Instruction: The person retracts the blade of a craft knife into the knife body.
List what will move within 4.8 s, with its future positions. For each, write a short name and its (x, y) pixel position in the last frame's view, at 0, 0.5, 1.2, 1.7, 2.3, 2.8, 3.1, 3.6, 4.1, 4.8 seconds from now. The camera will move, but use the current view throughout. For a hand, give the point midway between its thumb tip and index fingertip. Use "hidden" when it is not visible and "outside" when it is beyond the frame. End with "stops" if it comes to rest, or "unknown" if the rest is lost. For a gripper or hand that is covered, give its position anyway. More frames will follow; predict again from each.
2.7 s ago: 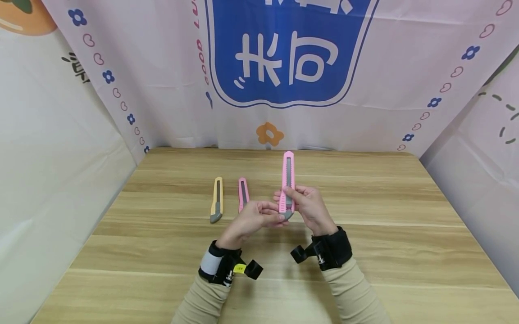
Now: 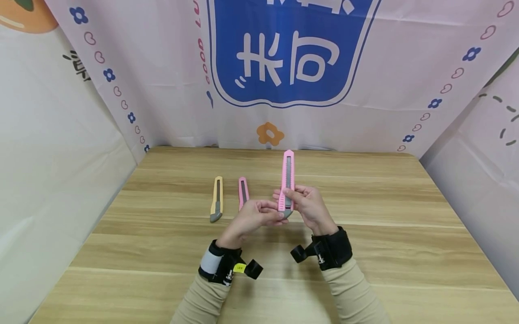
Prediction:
pink craft knife: (287, 184) (287, 183) (287, 183) (285, 184) (273, 180) (238, 177) (214, 181) (194, 191) (188, 197) (186, 198)
left hand: (276, 212) (277, 212) (278, 204) (277, 203) (263, 201) (230, 197) (207, 199) (189, 211) (183, 216) (182, 217)

